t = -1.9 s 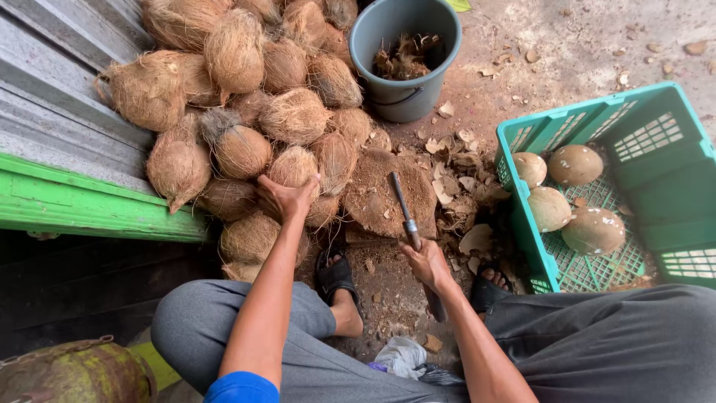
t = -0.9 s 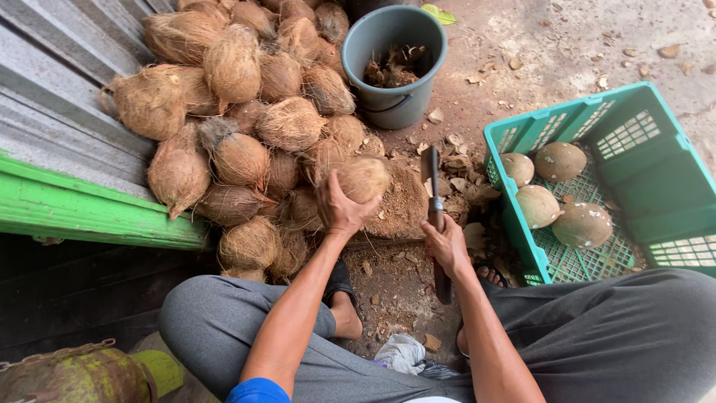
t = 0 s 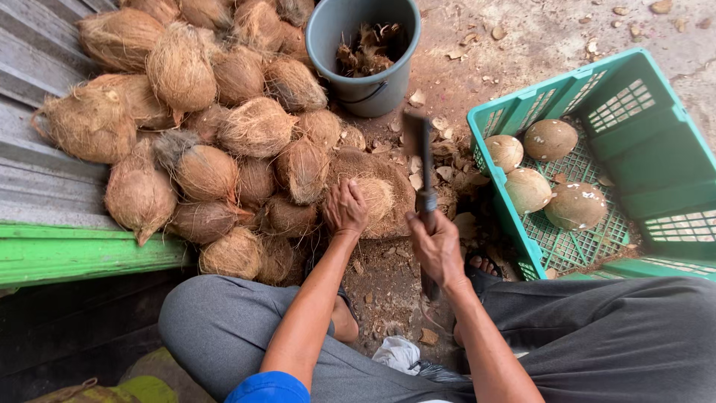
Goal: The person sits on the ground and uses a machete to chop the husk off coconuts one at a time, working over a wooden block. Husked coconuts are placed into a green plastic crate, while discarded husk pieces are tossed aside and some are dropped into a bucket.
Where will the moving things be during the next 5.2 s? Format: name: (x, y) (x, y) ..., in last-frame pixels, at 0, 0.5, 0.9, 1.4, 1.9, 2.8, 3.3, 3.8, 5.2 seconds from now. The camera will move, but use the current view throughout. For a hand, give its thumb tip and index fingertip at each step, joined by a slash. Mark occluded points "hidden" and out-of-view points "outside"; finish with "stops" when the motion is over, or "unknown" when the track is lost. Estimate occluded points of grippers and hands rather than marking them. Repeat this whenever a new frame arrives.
wooden-handled machete: (426, 199) (457, 190) (438, 192) (438, 199) (406, 221) (403, 221) (400, 230) (427, 193) (424, 219)
left hand: (353, 177)/(352, 182) (357, 180)/(353, 180) (360, 180)/(352, 170) (355, 190)/(354, 187) (364, 185)/(351, 181) (350, 173)/(344, 177) (366, 184)/(350, 169) (359, 183)/(337, 184) (348, 178)/(343, 197)
right hand: (413, 225)/(421, 237) (428, 210)/(432, 232) (413, 217)/(418, 236) (407, 218)/(411, 236) (391, 236)/(403, 248) (391, 235)/(401, 248) (391, 250)/(399, 258) (410, 218)/(418, 217) (396, 233)/(401, 253)

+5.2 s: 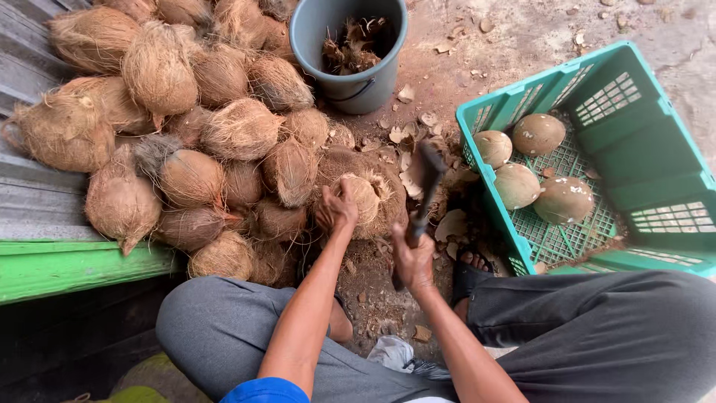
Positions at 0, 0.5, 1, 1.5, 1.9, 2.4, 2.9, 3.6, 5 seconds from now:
wooden-handled machete: (420, 218) (393, 241) (397, 231) (447, 192) (426, 201) (392, 230) (399, 232) (432, 200) (401, 211)
left hand: (342, 178)/(337, 196) (339, 180)/(335, 197) (347, 177)/(337, 189) (346, 173)/(344, 182) (346, 174)/(344, 183) (333, 178)/(300, 182) (335, 174)/(335, 184) (344, 176)/(342, 181) (337, 173)/(330, 193)
right hand: (391, 234)/(397, 253) (378, 243)/(385, 255) (383, 248)/(395, 259) (418, 210)/(424, 230) (402, 218)/(411, 238) (387, 249)/(391, 256) (391, 244)/(394, 252) (406, 216)/(411, 237) (390, 231)/(395, 243)

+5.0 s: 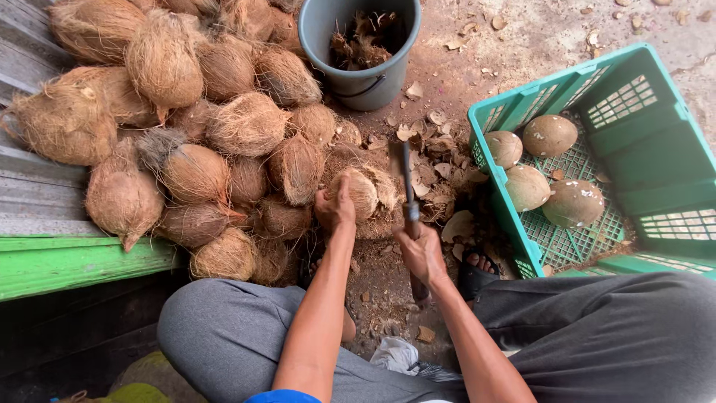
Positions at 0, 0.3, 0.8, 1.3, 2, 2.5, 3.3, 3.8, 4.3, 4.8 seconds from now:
wooden-handled machete: (411, 213) (392, 230) (393, 230) (391, 205) (387, 215) stops
light brown fibrous coconut: (354, 196) (352, 199) (334, 208) (332, 215) (338, 230) (341, 229) (343, 215) (347, 208) stops
tuft of coconut husk: hidden hidden hidden (361, 215) (357, 244) (353, 255) (355, 243) (380, 241) (429, 252) (364, 48)
left hand: (344, 172)/(337, 192) (342, 177)/(332, 193) (344, 190)/(321, 186) (341, 206)/(320, 191) (348, 242)/(321, 198) (357, 232)/(328, 201) (356, 198)/(330, 191) (368, 193)/(334, 181) (359, 186)/(334, 187) (362, 180)/(337, 183)
right hand: (398, 233)/(404, 245) (387, 247)/(391, 257) (384, 247)/(395, 257) (392, 217)/(403, 215) (360, 237)/(362, 239) (359, 256)/(362, 253) (354, 248)/(360, 252) (387, 250)/(393, 250) (428, 259)/(440, 262) (371, 81)/(385, 37)

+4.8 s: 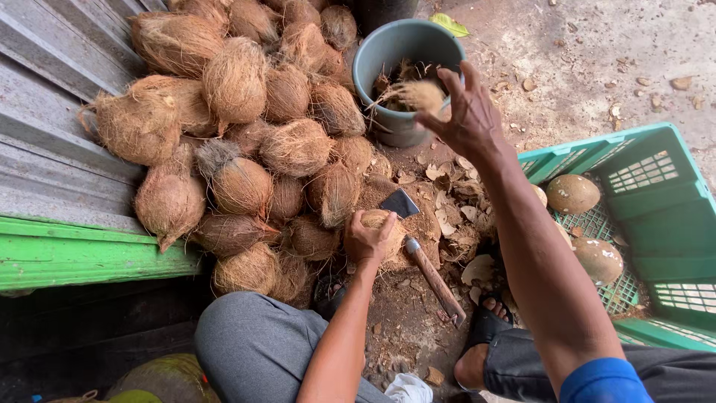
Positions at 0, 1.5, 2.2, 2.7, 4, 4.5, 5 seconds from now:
wooden-handled machete: (414, 249) (435, 263) (427, 263) (472, 243) (454, 249) (442, 256) (429, 258)
tuft of coconut husk: (414, 95) (386, 83) stops
left hand: (393, 213)/(367, 213) (383, 202)/(381, 214) (381, 205)/(380, 216) (382, 200)/(383, 213) (379, 202)/(380, 220) stops
right hand: (422, 126)/(441, 90) (425, 276)/(427, 283) (417, 275)/(433, 285) (456, 263)/(458, 272) (431, 265)/(433, 281) (425, 270)/(422, 272) (415, 275)/(419, 285)

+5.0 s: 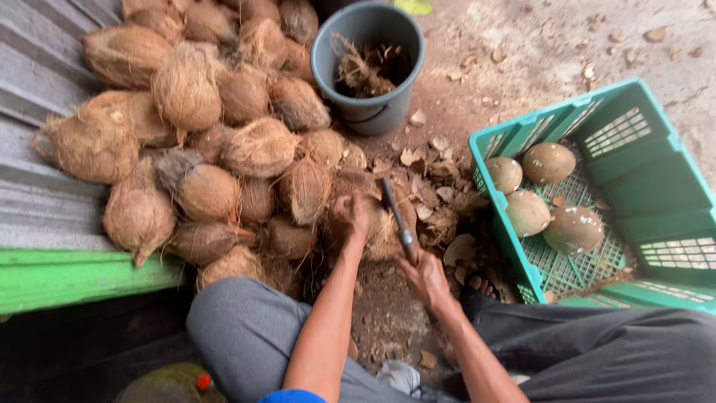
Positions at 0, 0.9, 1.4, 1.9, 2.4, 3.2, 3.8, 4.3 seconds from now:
wooden-handled machete: (406, 240) (413, 237) (413, 240) (410, 236) (419, 228) (400, 242) (421, 222) (406, 236)
left hand: (353, 187)/(355, 206) (350, 189)/(354, 197) (368, 198)/(347, 196) (358, 183)/(361, 197) (349, 180)/(355, 201) (340, 191)/(343, 209) stops
right hand: (394, 258)/(400, 268) (404, 254)/(412, 266) (401, 256)/(416, 272) (400, 250)/(412, 268) (405, 249)/(403, 252) (389, 260)/(401, 275) (396, 244)/(402, 264) (387, 244)/(392, 262)

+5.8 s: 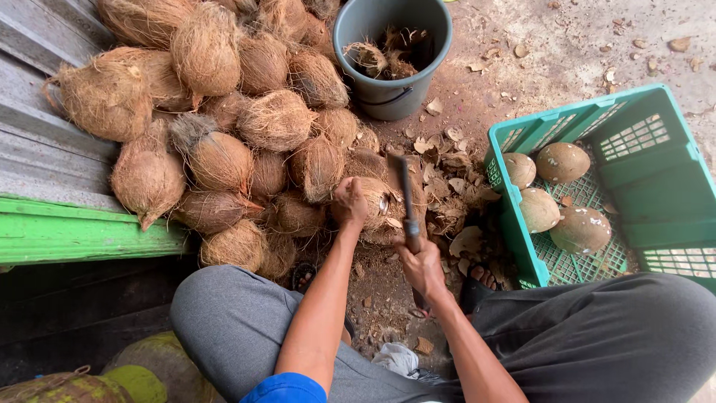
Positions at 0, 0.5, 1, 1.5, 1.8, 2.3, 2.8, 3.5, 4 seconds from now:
wooden-handled machete: (411, 227) (404, 228) (415, 218) (404, 228) (403, 230) (401, 231) (407, 222) (396, 227) (396, 230)
left hand: (354, 176)/(360, 183) (356, 171)/(361, 181) (358, 174)/(362, 186) (359, 179)/(363, 186) (349, 187)/(354, 189) (345, 184)/(350, 194) (337, 181)/(349, 197) (347, 179)/(353, 193) (346, 184)/(350, 193)
right hand: (397, 239)/(404, 253) (397, 251)/(396, 257) (402, 231)/(410, 248) (400, 243)/(398, 253) (394, 248)/(394, 258) (392, 250)/(406, 264) (392, 244)/(391, 252) (388, 250)/(389, 258) (391, 240)/(401, 252)

